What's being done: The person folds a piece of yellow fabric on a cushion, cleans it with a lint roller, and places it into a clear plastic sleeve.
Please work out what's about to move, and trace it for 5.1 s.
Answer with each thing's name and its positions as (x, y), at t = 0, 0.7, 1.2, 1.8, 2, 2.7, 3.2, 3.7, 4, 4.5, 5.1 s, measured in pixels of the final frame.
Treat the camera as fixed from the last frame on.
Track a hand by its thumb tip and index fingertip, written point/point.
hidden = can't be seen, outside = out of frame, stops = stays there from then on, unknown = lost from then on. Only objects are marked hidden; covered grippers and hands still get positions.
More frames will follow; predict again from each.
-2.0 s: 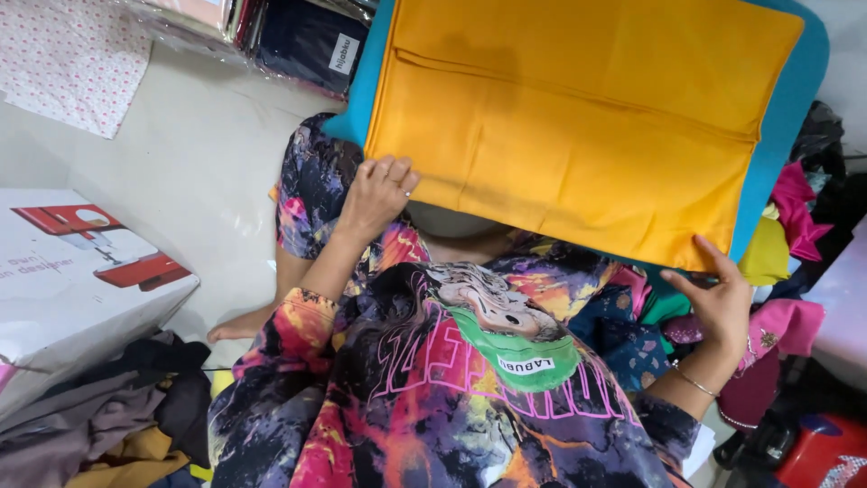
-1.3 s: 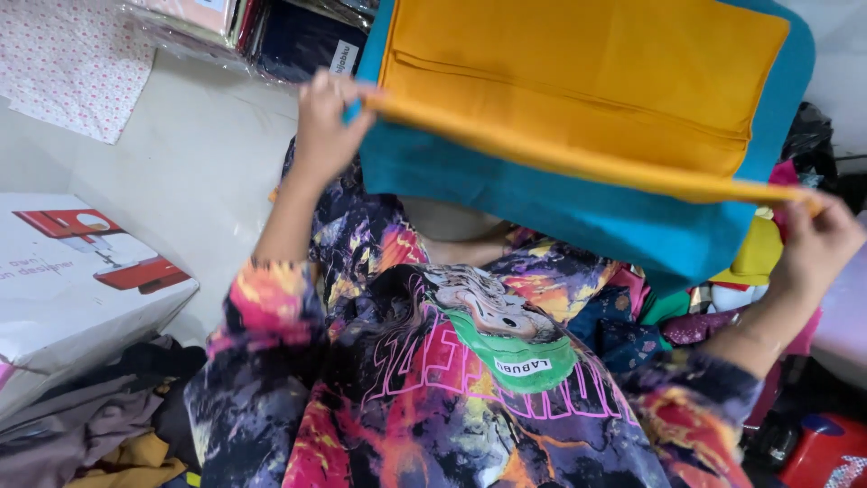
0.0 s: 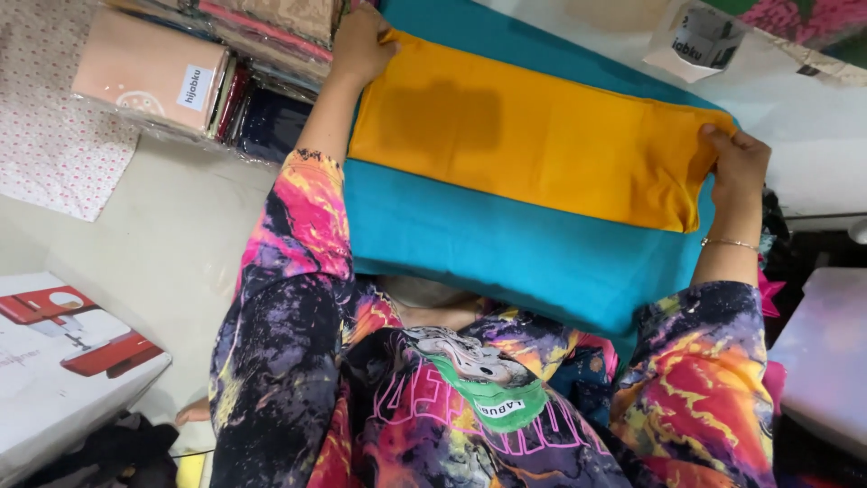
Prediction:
yellow fabric: (531, 133) (523, 183) (521, 192) (525, 194) (524, 194) (520, 192) (527, 196) (525, 200) (529, 199) (529, 178) (529, 136)
left hand: (392, 38)/(375, 44) (349, 255)/(359, 249) (403, 189)/(419, 173) (377, 153)/(381, 145) (370, 159)/(378, 146) (432, 129)/(436, 114) (460, 125)/(442, 78) (402, 291)/(412, 250) (354, 261)/(375, 256) (339, 217)/(360, 205) (375, 46)/(369, 33)
right hand: (711, 126)/(715, 135) (686, 317)/(686, 303) (647, 242)/(656, 213) (673, 214)/(665, 198) (676, 220)/(667, 201) (590, 151)/(587, 129) (602, 137)/(627, 113) (653, 325)/(668, 304) (647, 355)/(657, 308) (720, 274)/(728, 265) (708, 132)/(713, 131)

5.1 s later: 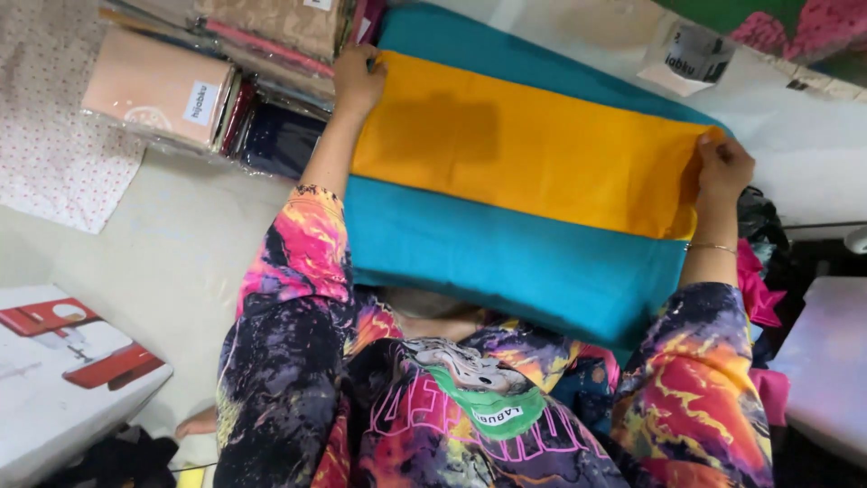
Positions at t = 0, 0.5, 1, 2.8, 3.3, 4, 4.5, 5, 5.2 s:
yellow fabric: (531, 146) (534, 144) (590, 174) (555, 196) (554, 194) (559, 200) (552, 196) stops
white lint roller with grey handle: hidden hidden hidden hidden hidden (470, 168) (459, 175) (460, 163) (460, 198)
left hand: (381, 64)/(375, 53) (396, 69)/(380, 72) (378, 94)/(379, 75) (455, 155)/(451, 119) (453, 151)/(448, 116) (431, 139)/(426, 100) (422, 134)/(418, 96) (423, 134)/(421, 95) (430, 136)/(436, 103)
right hand: (706, 138)/(711, 138) (695, 128)/(700, 142) (819, 245)/(822, 225) unknown

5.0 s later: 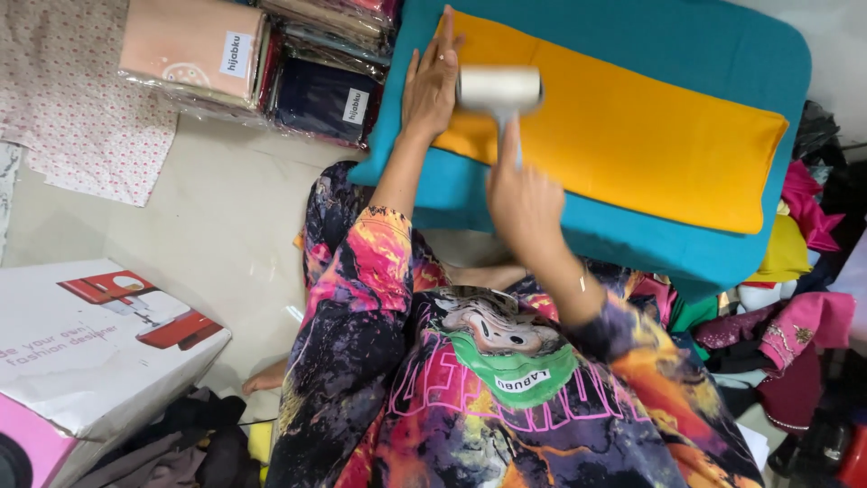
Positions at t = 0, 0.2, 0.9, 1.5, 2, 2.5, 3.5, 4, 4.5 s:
yellow fabric: (610, 125) (607, 123) (604, 125) (599, 124) (600, 119) (604, 117) (592, 115) stops
white lint roller with grey handle: (500, 95) (501, 136) (545, 105) (600, 108) (633, 159) (697, 172) (784, 133) (502, 121) (708, 123)
left hand: (456, 63)/(451, 15) (464, 64)/(469, 24) (487, 88)/(467, 39) (483, 87)/(467, 36) (485, 80)/(468, 32) (487, 78)/(472, 29) (480, 79)/(465, 31) (463, 72)/(456, 35) (471, 77)/(458, 32)
right hand: (502, 162)/(523, 116) (511, 206)/(526, 158) (544, 173)/(568, 127) (591, 175)/(622, 135) (626, 221)/(661, 185) (672, 232)/(716, 201) (748, 192)/(795, 163) (540, 187)/(537, 142) (691, 187)/(727, 150)

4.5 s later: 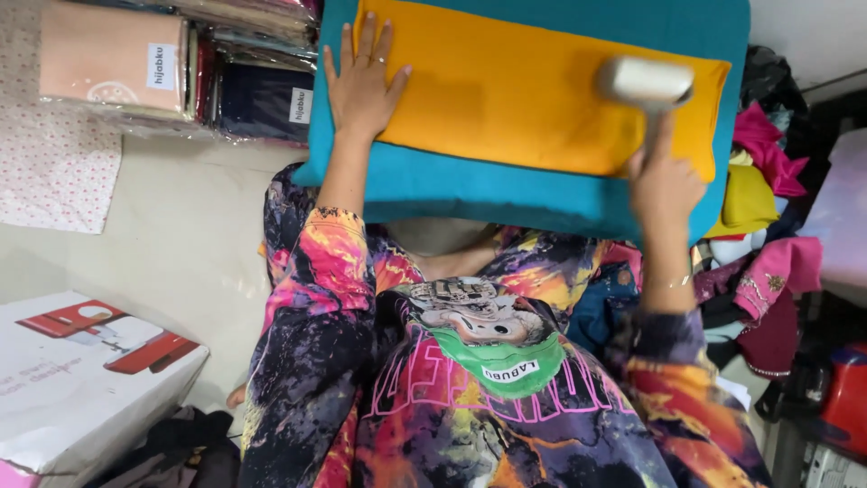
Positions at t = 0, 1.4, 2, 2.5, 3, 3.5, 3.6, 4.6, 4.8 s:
yellow fabric: (539, 92) (549, 96) (521, 103) (551, 12) (503, 109) (507, 103) stops
white lint roller with grey handle: (649, 88) hidden hidden hidden hidden hidden hidden hidden (528, 23)
left hand: (407, 68)/(386, 24) (403, 31)/outside (368, 28)/(369, 8) outside (354, 188)/(328, 164) (438, 101)/(425, 54) (436, 101)/(420, 55) (364, 73)/(359, 38) (326, 76)/(331, 35)
right hand: (641, 155)/(669, 114) outside (691, 82)/(706, 68) (832, 59)/(834, 54) (695, 199)/(683, 181) (439, 122)/(450, 74) (535, 94)/(552, 51) unknown

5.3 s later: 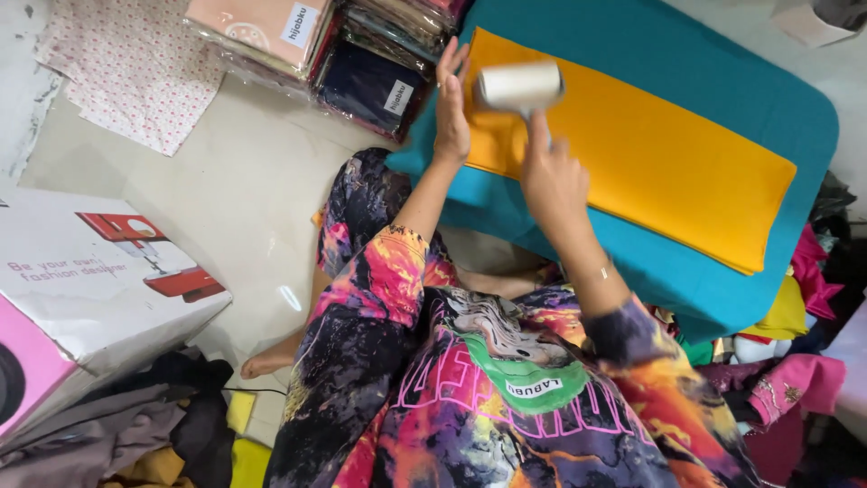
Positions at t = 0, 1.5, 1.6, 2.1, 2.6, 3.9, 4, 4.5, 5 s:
yellow fabric: (623, 149) (612, 145) (615, 148) (619, 150) (615, 151) (610, 143) (610, 142) (597, 151) (601, 144)
white lint roller with grey handle: (520, 91) (680, 118) (681, 140) (768, 170) (735, 241) (525, 149) (528, 149) (554, 125) (696, 151)
left hand: (450, 80)/(455, 40) (527, 123)/(510, 67) (528, 124)/(512, 69) (530, 124)/(513, 70) (525, 123)/(509, 71) (485, 89)/(487, 47) (489, 90)/(491, 50) (503, 112)/(501, 74) (517, 124)/(502, 69)
right hand: (531, 143)/(541, 109) (661, 171)/(690, 142) (662, 193)/(691, 164) (742, 214)/(769, 194) (707, 287)/(739, 268) (524, 200)/(541, 165) (531, 202)/(546, 164) (549, 179)/(565, 146) (674, 199)/(704, 174)

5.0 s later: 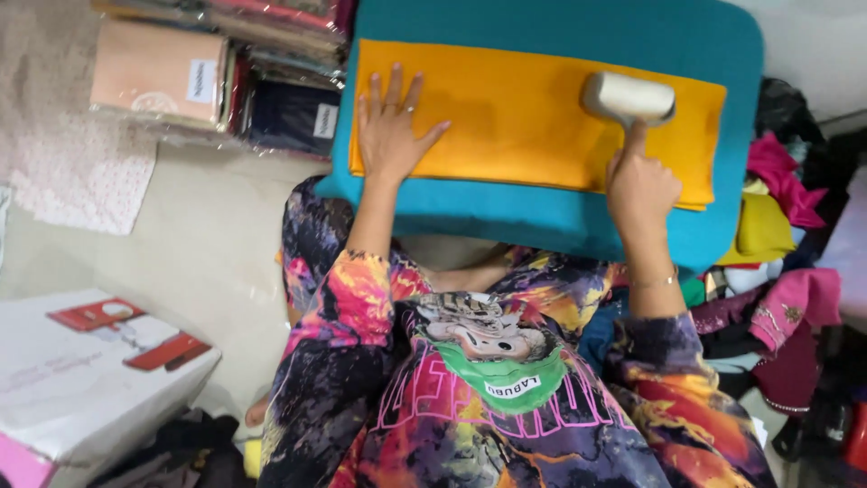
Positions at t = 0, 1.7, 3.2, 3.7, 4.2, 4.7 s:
yellow fabric: (536, 119) (530, 121) (580, 126) (558, 142) (498, 131) (475, 110)
left hand: (448, 123)/(417, 74) (431, 183)/(428, 135) outside (567, 185)/(578, 139) (530, 116)/(534, 81) (412, 68)/(420, 63)

